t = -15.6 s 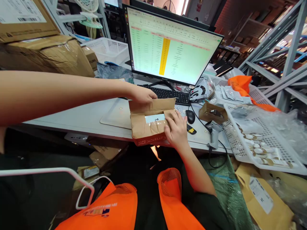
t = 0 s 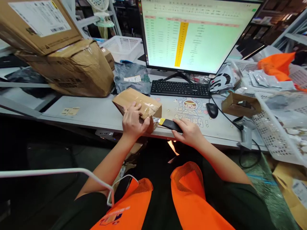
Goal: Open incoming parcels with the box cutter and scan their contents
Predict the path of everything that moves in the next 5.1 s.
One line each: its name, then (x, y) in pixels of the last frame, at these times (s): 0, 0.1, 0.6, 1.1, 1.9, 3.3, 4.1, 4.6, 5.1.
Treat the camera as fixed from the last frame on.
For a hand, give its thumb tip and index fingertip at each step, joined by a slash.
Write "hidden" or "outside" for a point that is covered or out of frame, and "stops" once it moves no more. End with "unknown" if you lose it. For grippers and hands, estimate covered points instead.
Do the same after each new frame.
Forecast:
brown cardboard beauty parcel: (138, 109) (138, 108) (123, 112) (138, 107) (160, 99) (175, 112) (176, 114) (175, 114) (175, 109)
black and yellow box cutter: (169, 125) (168, 122) (204, 113) (180, 126) (182, 125) (188, 117) (209, 117) (204, 116) (204, 116)
left hand: (148, 117)/(143, 116) (148, 118)/(142, 116) (109, 124)/(111, 119) unknown
right hand: (173, 130)/(173, 121) (171, 127)/(170, 118) (204, 116)/(205, 111) (180, 130)/(179, 123) (185, 127)/(184, 118) (190, 121)/(190, 113) (210, 119)/(211, 118) (192, 109)/(194, 100) (196, 126)/(199, 126)

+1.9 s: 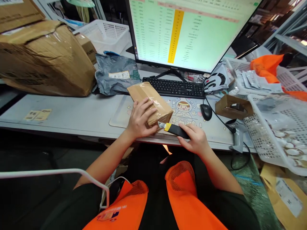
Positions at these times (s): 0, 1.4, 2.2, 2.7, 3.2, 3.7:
brown cardboard beauty parcel: (151, 105) (168, 118) (169, 120) (167, 120) (168, 114) (168, 121)
black and yellow box cutter: (175, 130) (181, 122) (203, 120) (197, 118) stops
white and pale blue beauty product box: hidden hidden hidden hidden (168, 110) (165, 120)
left hand: (158, 129)/(158, 110) (160, 125)/(157, 114) (171, 111)/(170, 100) (177, 108)/(181, 102) (166, 90)/(170, 93) (160, 134)/(152, 128)
right hand: (179, 135)/(178, 125) (185, 131)/(184, 121) (205, 123)/(205, 121) (187, 115)/(189, 104) (191, 135)/(194, 136) (182, 126)/(178, 124)

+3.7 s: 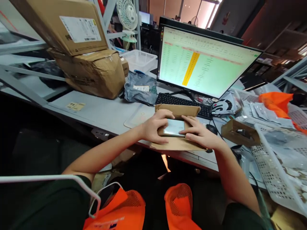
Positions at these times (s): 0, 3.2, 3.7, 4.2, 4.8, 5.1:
grey handheld barcode scanner: (246, 159) (246, 159) (246, 159) (249, 158) (222, 156) (209, 146)
white and pale blue beauty product box: (173, 128) hidden hidden (155, 120) (170, 135) (173, 141)

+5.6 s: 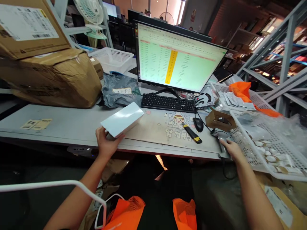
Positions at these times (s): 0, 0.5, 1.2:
right hand: (221, 142)/(223, 145) (182, 115)/(184, 112) (178, 112)/(180, 108)

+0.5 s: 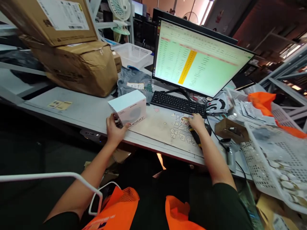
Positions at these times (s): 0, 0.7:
right hand: (190, 117)/(193, 115) (186, 114)/(190, 110)

